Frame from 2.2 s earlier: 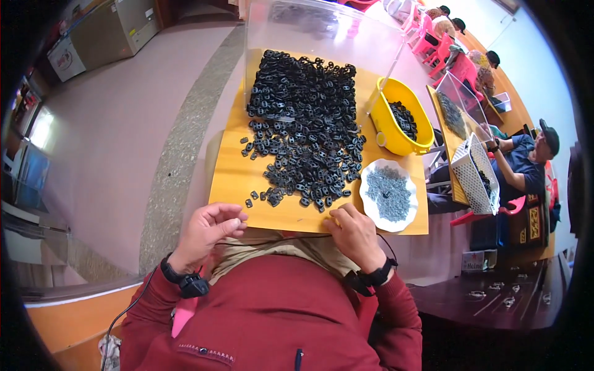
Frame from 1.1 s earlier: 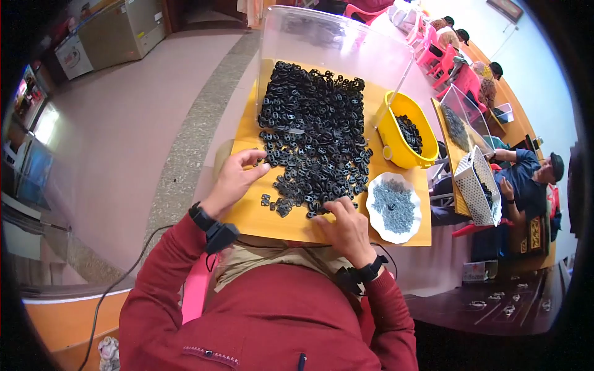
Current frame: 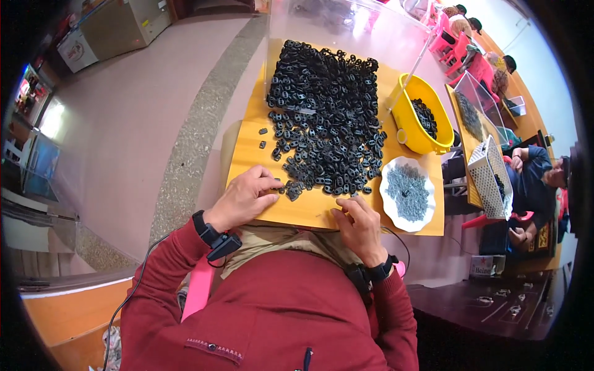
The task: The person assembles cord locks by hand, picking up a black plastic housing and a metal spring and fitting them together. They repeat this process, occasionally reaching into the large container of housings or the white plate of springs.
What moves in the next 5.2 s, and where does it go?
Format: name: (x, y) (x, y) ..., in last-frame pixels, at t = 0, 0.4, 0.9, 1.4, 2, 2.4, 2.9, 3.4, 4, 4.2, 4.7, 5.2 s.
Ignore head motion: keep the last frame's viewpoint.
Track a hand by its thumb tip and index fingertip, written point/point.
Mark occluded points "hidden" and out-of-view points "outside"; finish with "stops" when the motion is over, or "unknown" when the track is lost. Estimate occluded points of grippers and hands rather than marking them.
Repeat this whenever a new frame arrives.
black plastic cord lock housing: (406, 193) (406, 193) (406, 193) (406, 193) (406, 193) (410, 196) (415, 193) (419, 190) (420, 193) (426, 192) hidden hidden
left hand: (275, 199)/(280, 186) (278, 198)/(280, 189) (275, 186)/(273, 184) (270, 182)/(275, 181) (280, 194)/(282, 189) (278, 194)/(280, 190) unknown
right hand: (337, 212)/(341, 203) (336, 212)/(340, 204) (345, 214)/(349, 207) (423, 204)/(428, 198) (407, 198)/(409, 193) (406, 197)/(409, 193) (408, 194)/(409, 193) (422, 189)/(421, 189) stops

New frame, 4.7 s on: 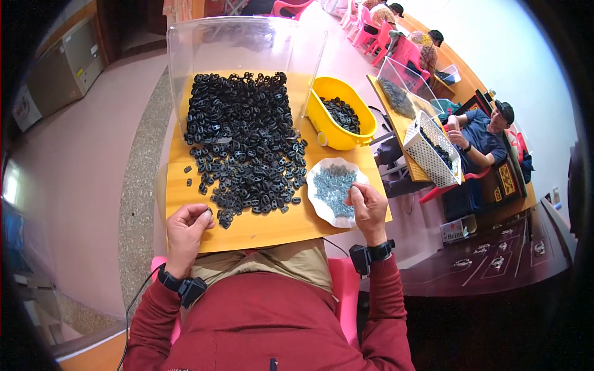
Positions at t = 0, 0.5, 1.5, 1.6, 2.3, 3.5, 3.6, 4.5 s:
right hand: (354, 190)/(351, 186) (356, 186)/(354, 182) (330, 201)/(328, 196) (331, 200)/(329, 196) (331, 199)/(331, 197) (332, 198)/(331, 195) (332, 198)/(331, 196) (338, 195)/(337, 192)

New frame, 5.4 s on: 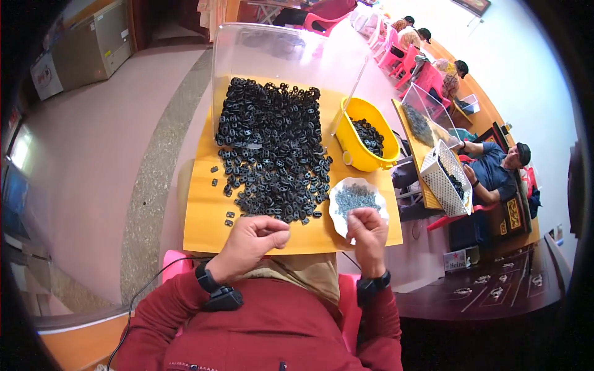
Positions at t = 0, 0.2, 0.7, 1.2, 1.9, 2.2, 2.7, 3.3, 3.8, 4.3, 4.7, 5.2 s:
small metal spring: (351, 215) (307, 235) (296, 236) (295, 237) (294, 236) (294, 237) (342, 213) (297, 234) (302, 237) (298, 239) stops
left hand: (284, 235)/(287, 231) (298, 240)/(302, 239) (292, 237)/(295, 239) (290, 239)/(293, 241) (291, 238)/(291, 239) (289, 238)/(290, 240) (289, 231)/(290, 235) (290, 234)/(294, 236) (286, 236)/(286, 231) (287, 240)/(287, 234) stops
right hand: (349, 218)/(349, 214) (313, 232)/(315, 227) (300, 238)/(298, 234) (298, 239)/(295, 238) (299, 235)/(294, 242) (300, 240)/(297, 240) (342, 222)/(342, 217) (301, 235)/(299, 233) (309, 235)/(304, 236) (302, 239)/(298, 240) stops

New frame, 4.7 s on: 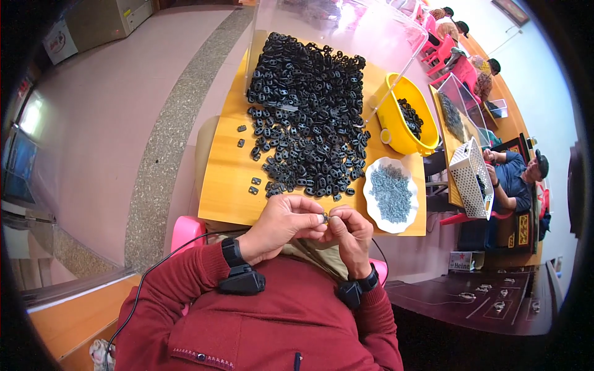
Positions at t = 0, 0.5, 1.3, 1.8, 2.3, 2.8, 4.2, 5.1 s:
small flat black cord lock plunger: (325, 218) (324, 216) (325, 216) (325, 217) (324, 220) hidden (324, 225) (301, 199)
small metal spring: (329, 218) (328, 217) (330, 216) (328, 217) (326, 219) (327, 219) (326, 224) (303, 201)
right hand: (333, 218)/(329, 217) (333, 218)/(330, 219) (335, 217)/(330, 218) (333, 217)/(329, 219) (331, 218)/(328, 219) (331, 220)/(330, 220) (329, 223)/(329, 224) (343, 212)/(346, 209)

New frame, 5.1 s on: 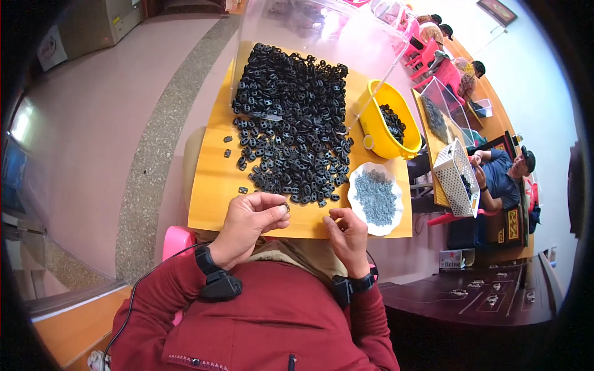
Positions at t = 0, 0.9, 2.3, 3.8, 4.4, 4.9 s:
black plastic cord lock housing: (338, 221) (314, 212) (308, 225) (321, 221) (312, 217) (310, 220)
small flat black cord lock plunger: (287, 207) (284, 210) (281, 207) (285, 213) (304, 235) (303, 231)
small metal spring: (289, 209) (286, 212) (283, 209) (287, 215) (308, 235) hidden
left hand: (282, 208)/(285, 202) (280, 211)/(282, 205) (278, 207)/(278, 201) (281, 214)/(282, 209) (298, 234)/(304, 222) (299, 232)/(305, 224)
right hand: (329, 218)/(332, 215) (314, 221)/(320, 210) (309, 227)/(306, 223) (325, 223)/(325, 217) (316, 223)/(315, 211) (309, 229)/(312, 214)

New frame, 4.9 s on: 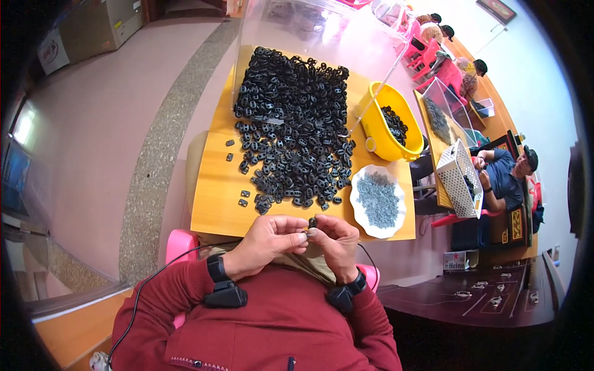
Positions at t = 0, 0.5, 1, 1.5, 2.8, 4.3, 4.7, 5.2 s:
black plastic cord lock housing: (313, 223) (312, 226) (311, 232) (308, 233) (306, 233) hidden hidden hidden
left hand: (301, 235)/(308, 226) (299, 233)/(304, 228) (298, 233)/(299, 229) (299, 234)/(301, 231) (300, 237)/(300, 235) (264, 197)/(263, 198) (253, 191)/(251, 191) (291, 239)/(290, 238)
right hand: (312, 231)/(315, 217) (312, 236)/(314, 219) (310, 240)/(311, 224) (308, 241)/(309, 225) (307, 247)/(307, 230) (301, 245)/(295, 234) (308, 237)/(309, 234) (293, 248)/(300, 242)

